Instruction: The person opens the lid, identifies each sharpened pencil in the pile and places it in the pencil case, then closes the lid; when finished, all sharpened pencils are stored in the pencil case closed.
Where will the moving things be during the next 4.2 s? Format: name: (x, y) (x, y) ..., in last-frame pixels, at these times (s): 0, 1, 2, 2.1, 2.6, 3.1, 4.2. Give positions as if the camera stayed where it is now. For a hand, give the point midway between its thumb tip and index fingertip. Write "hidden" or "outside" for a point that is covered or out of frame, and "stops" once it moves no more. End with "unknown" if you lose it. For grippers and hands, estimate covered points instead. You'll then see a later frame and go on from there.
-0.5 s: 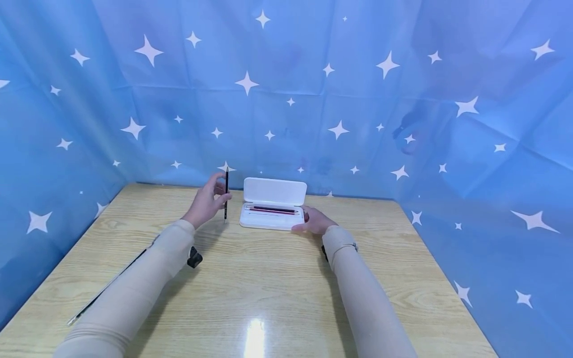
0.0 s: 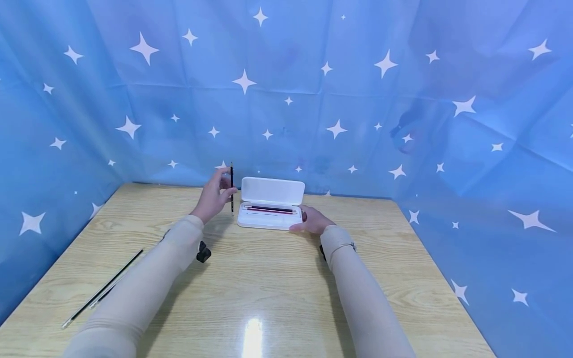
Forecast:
black pencil: (232, 189) (242, 185) (259, 188) (261, 187) (270, 208) (270, 208) hidden
left hand: (241, 180) (250, 177) (269, 186) (271, 188) (269, 187) (260, 181) (254, 193)
right hand: (296, 219) (296, 219) (296, 219) (297, 219) (296, 220) (296, 219) (308, 207)

